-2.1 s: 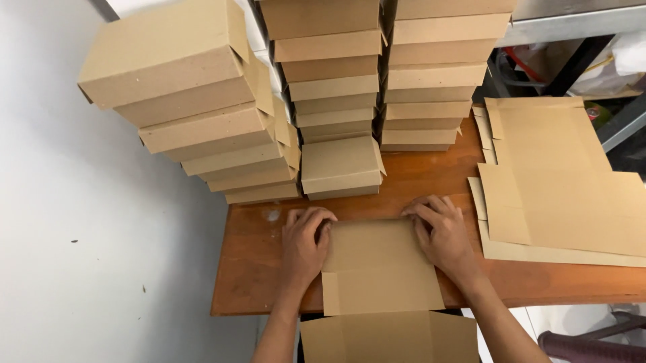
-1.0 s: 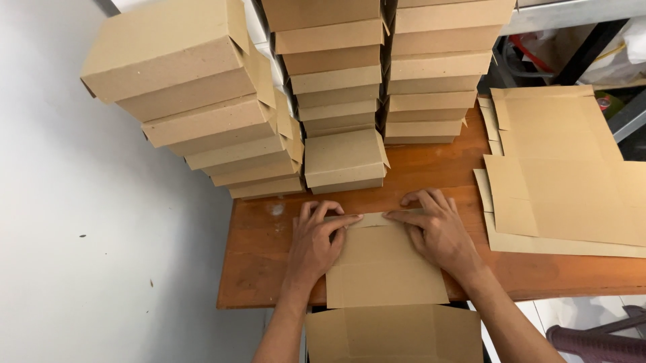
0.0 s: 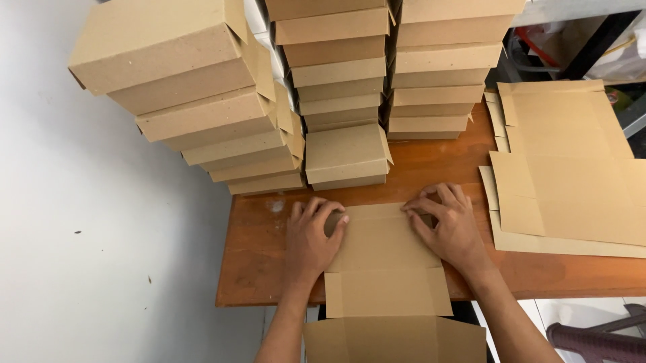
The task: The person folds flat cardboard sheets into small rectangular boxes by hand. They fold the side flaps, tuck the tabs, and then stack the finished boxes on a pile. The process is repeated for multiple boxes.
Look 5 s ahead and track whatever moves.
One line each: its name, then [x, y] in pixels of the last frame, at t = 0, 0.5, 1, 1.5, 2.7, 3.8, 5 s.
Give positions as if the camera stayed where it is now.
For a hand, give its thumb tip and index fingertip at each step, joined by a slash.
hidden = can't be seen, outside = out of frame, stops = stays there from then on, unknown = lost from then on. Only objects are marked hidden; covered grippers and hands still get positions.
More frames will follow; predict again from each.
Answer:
brown cardboard box blank: [389, 302] [388, 288] [391, 283] [391, 279] [391, 289] [397, 267] [398, 265]
left hand: [346, 221]/[343, 214] [347, 228]/[348, 217] [352, 234]/[350, 215] [355, 231]/[348, 212] [327, 343]/[334, 340] [299, 355]/[292, 339] [373, 330]/[389, 308]
right hand: [407, 214]/[406, 211] [408, 211]/[413, 203] [418, 208]/[416, 194] [462, 265]/[447, 242] [436, 292]/[429, 264] [431, 328]/[436, 297] [464, 331]/[438, 312]

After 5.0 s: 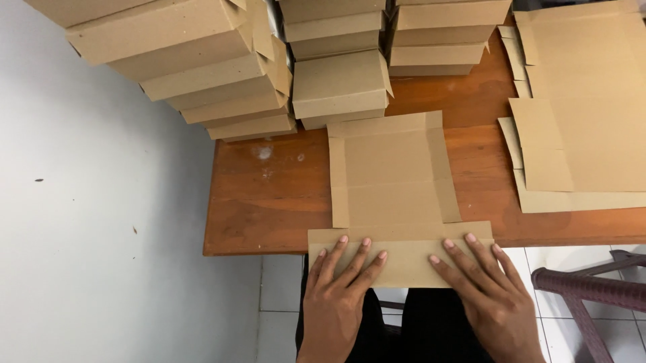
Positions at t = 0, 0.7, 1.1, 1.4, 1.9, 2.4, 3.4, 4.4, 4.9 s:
brown cardboard box blank: [396, 209] [390, 211] [389, 210] [386, 210] [384, 210] [383, 213] [412, 220] [391, 231] [389, 230]
left hand: [366, 274]/[383, 253] [360, 275]/[380, 255] [363, 276]/[375, 253] [360, 278]/[371, 255] [301, 282]/[308, 248] [327, 284]/[303, 241] [301, 314]/[307, 308] [323, 321]/[332, 265] [289, 286]/[317, 238]
right hand: [461, 275]/[435, 256] [403, 303]/[403, 269] [410, 284]/[391, 259] [431, 283]/[415, 255] [433, 280]/[418, 254] [421, 289]/[414, 255] [540, 293]/[516, 298] [507, 310]/[499, 266] [480, 304]/[503, 254]

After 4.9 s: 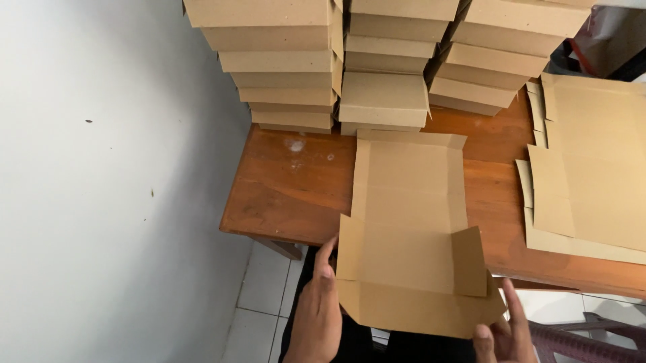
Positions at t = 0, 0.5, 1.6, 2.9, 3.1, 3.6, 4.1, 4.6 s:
brown cardboard box blank: [411, 240] [417, 226] [417, 218] [428, 249] [431, 227] [432, 190] stops
left hand: [324, 267]/[342, 234] [375, 249]/[369, 221] [381, 225]/[365, 194] [389, 249]/[381, 213] [398, 216]/[370, 187] [387, 177]/[387, 158] [357, 161]/[383, 149] [375, 162]/[381, 145]
right hand: [482, 325]/[507, 284] [476, 279]/[480, 266] [475, 265]/[488, 210] [470, 286]/[477, 238] [475, 251]/[486, 206] [477, 189]/[506, 149] [475, 195]/[479, 163] [481, 196]/[482, 159]

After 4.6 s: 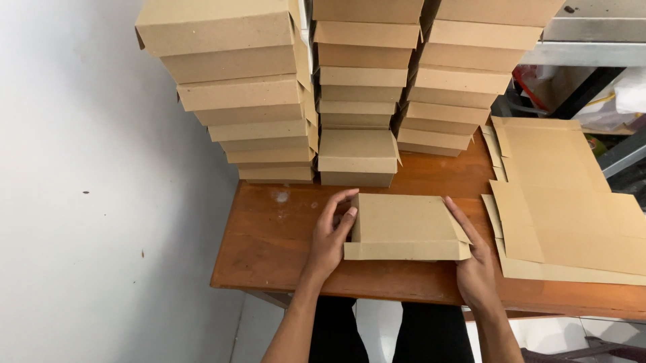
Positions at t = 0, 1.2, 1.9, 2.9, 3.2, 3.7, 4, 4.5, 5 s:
brown cardboard box blank: [406, 228] [401, 223] [402, 218] [399, 207] [398, 207] [398, 208] [397, 207] [402, 203] [406, 205]
left hand: [354, 209]/[358, 193] [367, 221]/[368, 198] [382, 237]/[369, 196] [365, 219]/[364, 192] [370, 222]/[351, 189] [369, 223]/[361, 201] [371, 226]/[357, 195] [367, 224]/[365, 194] [373, 225]/[369, 209]
right hand: [451, 232]/[447, 199] [452, 230]/[446, 213] [459, 236]/[450, 217] [445, 237]/[444, 211] [446, 236]/[445, 212] [458, 236]/[444, 213] [439, 236]/[444, 212] stops

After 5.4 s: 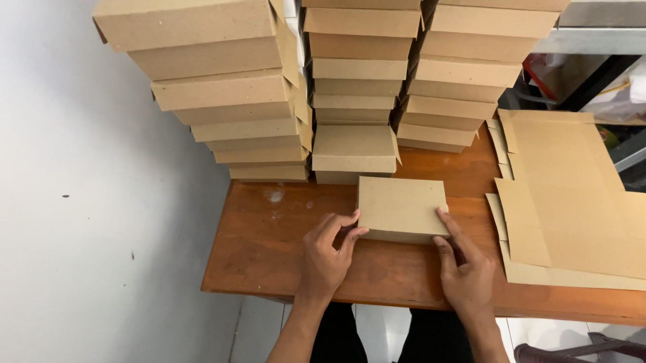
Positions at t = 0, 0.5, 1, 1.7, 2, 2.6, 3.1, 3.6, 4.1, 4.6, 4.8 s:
brown cardboard box blank: [403, 209] [403, 210] [402, 210] [399, 211] [401, 210] [400, 211] [406, 223] [419, 231] [398, 135] [365, 137] [359, 135]
left hand: [366, 229]/[360, 223] [365, 234]/[357, 214] [365, 235]/[356, 211] [360, 230]/[371, 212] [370, 232]/[372, 211] [364, 229]/[366, 209] [362, 242]/[369, 228] [360, 243]/[370, 227] [331, 221]/[354, 213] [347, 220]/[365, 220] [351, 219]/[367, 221]
right hand: [440, 241]/[444, 213] [443, 241]/[449, 219] [442, 244]/[456, 211] [434, 243]/[432, 220] [430, 242]/[418, 223] [445, 248]/[420, 223] [429, 256]/[427, 231] [441, 266]/[443, 229] [417, 167]/[423, 129] [382, 166]/[389, 133] [381, 159]/[388, 124]

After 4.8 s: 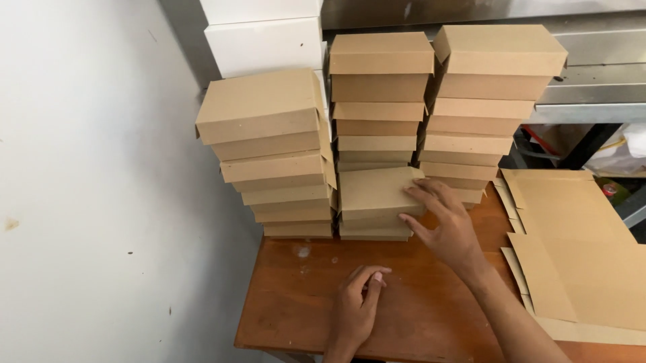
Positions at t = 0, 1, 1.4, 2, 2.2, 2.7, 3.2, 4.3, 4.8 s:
flat brown cardboard sheet: [573, 247] [573, 247] [573, 247] [583, 253] [580, 254] [574, 250] [572, 251] [498, 328] outside
left hand: [378, 272]/[392, 274] [383, 278]/[395, 277] [384, 280]/[395, 279] [384, 280]/[395, 280] [384, 280]/[394, 280] [382, 281]/[393, 280] [380, 283]/[393, 281] [380, 282]/[391, 276] [396, 294]/[402, 273]
right hand: [401, 217]/[406, 189] [426, 255]/[446, 211] [530, 311]/[548, 292] [563, 303]/[559, 298] [601, 304]/[592, 317] [561, 306]/[562, 301] [565, 307]/[558, 304] unknown

